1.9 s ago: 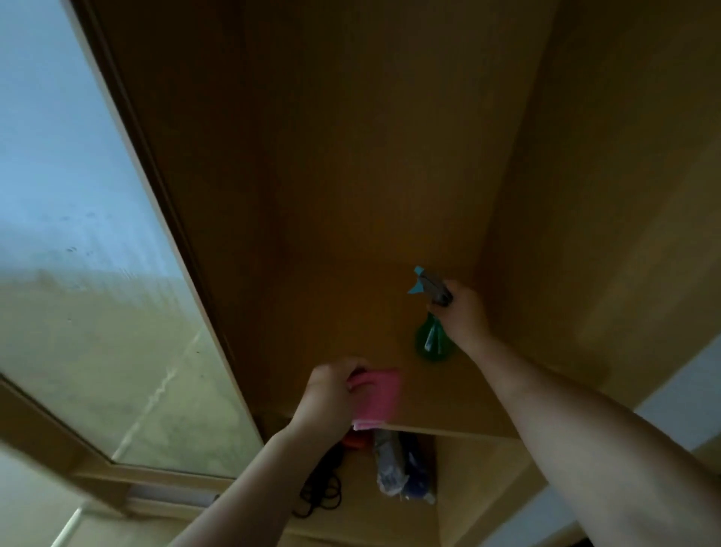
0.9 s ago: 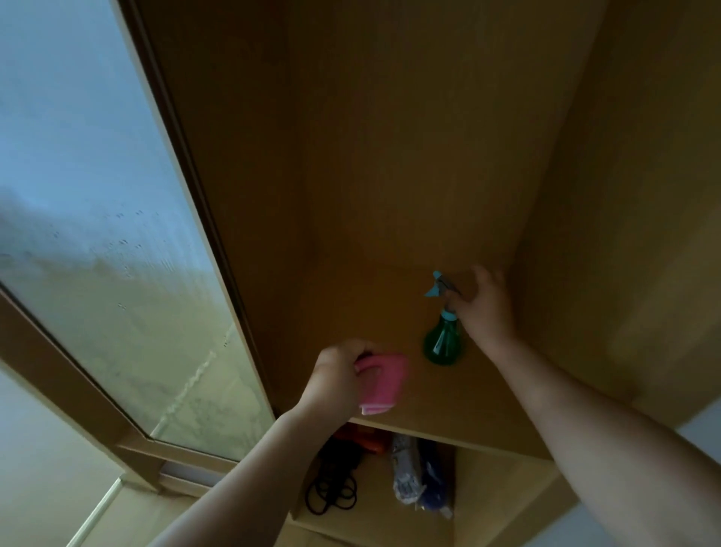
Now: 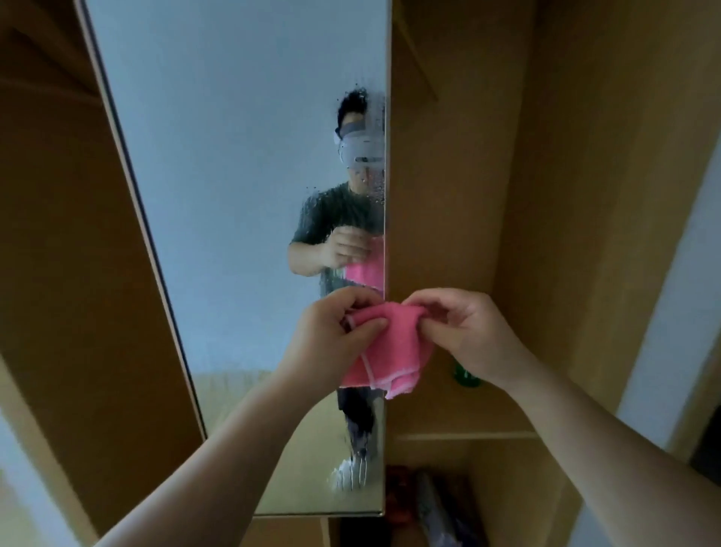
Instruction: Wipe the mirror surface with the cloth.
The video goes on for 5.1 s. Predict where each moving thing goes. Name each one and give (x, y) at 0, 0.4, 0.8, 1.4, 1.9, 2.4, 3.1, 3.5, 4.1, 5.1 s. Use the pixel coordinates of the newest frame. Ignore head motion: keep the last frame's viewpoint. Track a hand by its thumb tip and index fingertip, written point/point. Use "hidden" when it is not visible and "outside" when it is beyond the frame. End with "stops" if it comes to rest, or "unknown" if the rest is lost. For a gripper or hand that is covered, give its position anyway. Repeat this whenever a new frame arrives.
pink cloth: (388, 347) (354, 325) (365, 302) (294, 159) (311, 87) (317, 76) (303, 84) (314, 83) (336, 34) (320, 139)
left hand: (386, 322)/(391, 312) (341, 324)/(331, 257) (318, 223)/(313, 218) (269, 63)/(273, 71) (268, 6)/outside (189, 0)/outside (103, 65)/(98, 37) unknown
right hand: (410, 320)/(395, 311) (324, 262)/(317, 271) (341, 272)/(315, 216) (298, 90)/(295, 77) (290, 50)/(322, 20) (300, 36)/(342, 5) (280, 56)/(281, 2) (290, 55)/(294, 2) outside (299, 120)/(307, 74)

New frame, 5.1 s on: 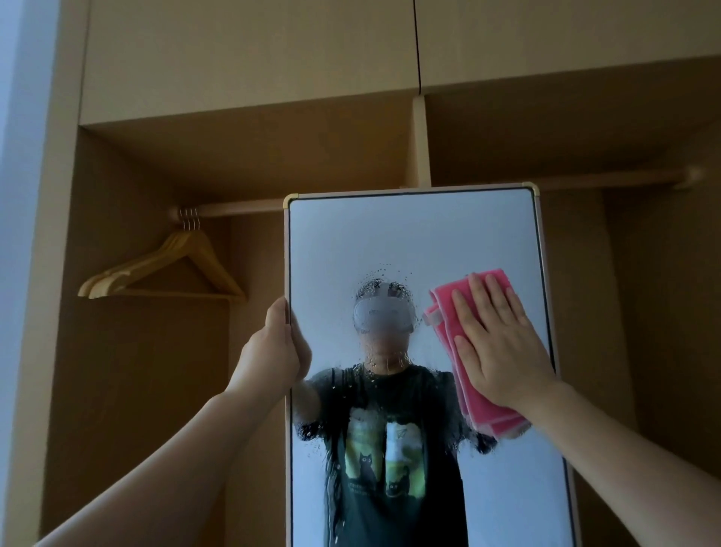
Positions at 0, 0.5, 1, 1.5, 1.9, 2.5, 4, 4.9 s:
pink cloth: (479, 352) (456, 259) (456, 260) (439, 326) (433, 370) (417, 324) (374, 377) (346, 291)
left hand: (284, 320)/(283, 295) (283, 321)/(282, 295) (284, 323)/(280, 295) (285, 323)/(282, 296) (283, 326)/(278, 295) (289, 333)/(281, 294) stops
right hand: (456, 333)/(458, 289) (437, 234)/(443, 197) (433, 241)/(441, 207) (416, 311)/(422, 270) (406, 364)/(406, 321) (394, 309)/(392, 268) (341, 376)/(338, 327) (317, 278)/(314, 242)

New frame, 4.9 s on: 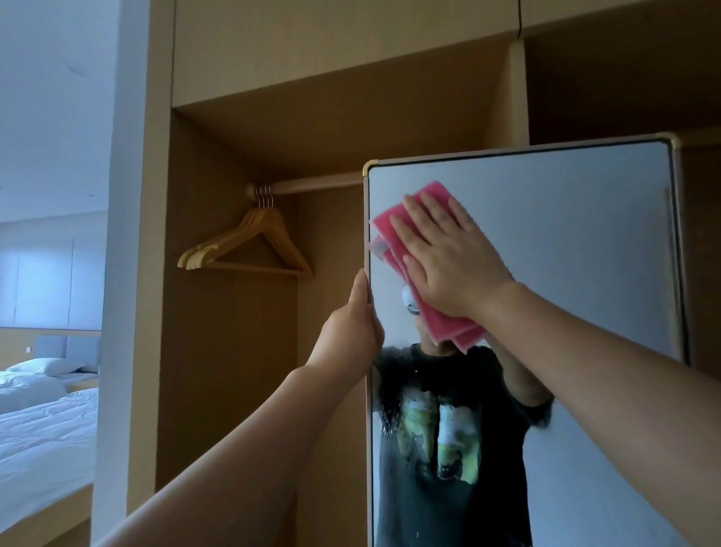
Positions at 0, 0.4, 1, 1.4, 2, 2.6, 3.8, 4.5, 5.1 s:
pink cloth: (430, 265) (418, 226) (419, 285) (423, 349) (423, 394) (418, 391) (409, 487) (439, 463) (488, 394)
left hand: (371, 309)/(365, 265) (369, 312)/(361, 265) (371, 312)/(376, 275) (379, 330)/(378, 295) (365, 372)/(367, 334) (363, 443)/(374, 402) (366, 512)/(387, 463) (367, 521)/(384, 444) (350, 521)/(380, 448)
right hand: (401, 250)/(396, 213) (385, 207)/(384, 169) (380, 277)/(384, 232) (385, 345)/(390, 288) (396, 402)/(389, 350) (396, 388)/(392, 342) (382, 492)/(386, 437) (422, 465)/(412, 411) (469, 390)/(466, 343)

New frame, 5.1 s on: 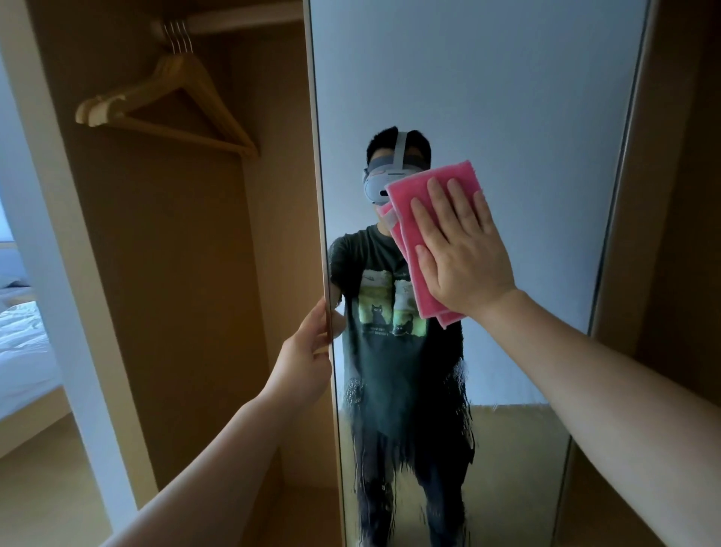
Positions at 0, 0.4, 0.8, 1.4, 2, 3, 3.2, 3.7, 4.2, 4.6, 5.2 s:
pink cloth: (436, 241) (450, 322) (455, 338) (512, 268) (545, 241) (539, 368) (539, 368) (538, 369) (538, 370) (538, 372) (530, 371)
left hand: (313, 359)/(337, 299) (313, 361)/(341, 302) (316, 360)/(341, 306) (315, 358)/(343, 307) (316, 356)/(342, 310) (315, 367)/(344, 314) (318, 366)/(340, 314) (337, 393)/(356, 343) (344, 428)/(362, 382) (352, 428)/(353, 393) (336, 465)/(349, 441)
right hand: (419, 239)/(418, 195) (435, 324)/(433, 282) (440, 339)/(437, 298) (496, 268)/(493, 219) (522, 238)/(531, 186) (513, 369)/(528, 324) (512, 370)/(527, 325) (512, 372)/(524, 327) (512, 371)/(528, 327) (513, 366)/(530, 326) (511, 366)/(531, 321)

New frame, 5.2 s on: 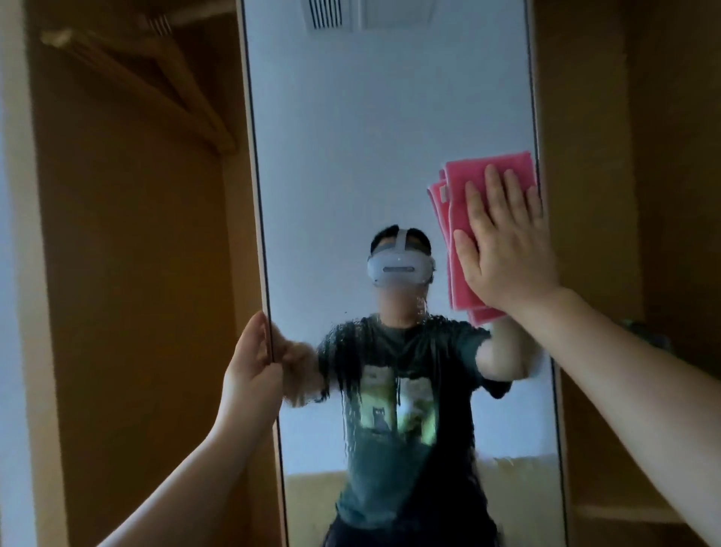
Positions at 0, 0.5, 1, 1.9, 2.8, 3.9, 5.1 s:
pink cloth: (483, 236) (487, 248) (488, 339) (452, 285) (436, 270) (414, 396) (368, 408)
left hand: (268, 381)/(284, 348) (287, 388)/(288, 355) (265, 382)/(259, 339) (267, 385)/(265, 339) stops
right hand: (458, 225)/(474, 179) (461, 244)/(475, 193) (466, 333)/(478, 283) (430, 279)/(438, 229) (414, 270)/(418, 220) (393, 399)/(385, 350) (342, 407)/(344, 356)

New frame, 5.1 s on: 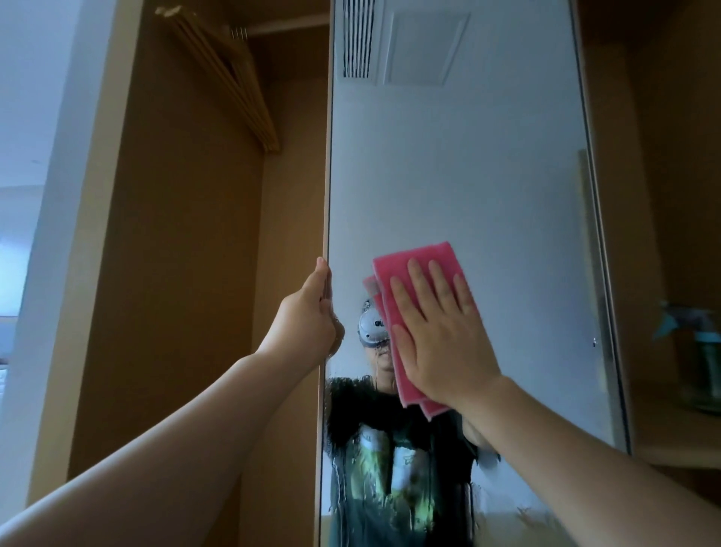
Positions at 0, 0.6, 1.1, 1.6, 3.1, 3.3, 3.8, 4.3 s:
pink cloth: (421, 326) (402, 302) (377, 219) (376, 266) (371, 356) (372, 356) (372, 388) (367, 495)
left hand: (321, 300)/(321, 253) (321, 298)/(321, 251) (325, 305)/(324, 250) (323, 309)/(324, 247) (298, 479)/(310, 416) (295, 496)/(316, 433) (296, 506)/(322, 431) (306, 502)/(332, 436)
right hand: (397, 321)/(399, 276) (383, 295)/(379, 254) (351, 206)/(356, 171) (339, 260)/(349, 225) (346, 357)/(340, 310) (349, 352)/(343, 307) (340, 384)/(341, 332) (327, 488)/(337, 424)

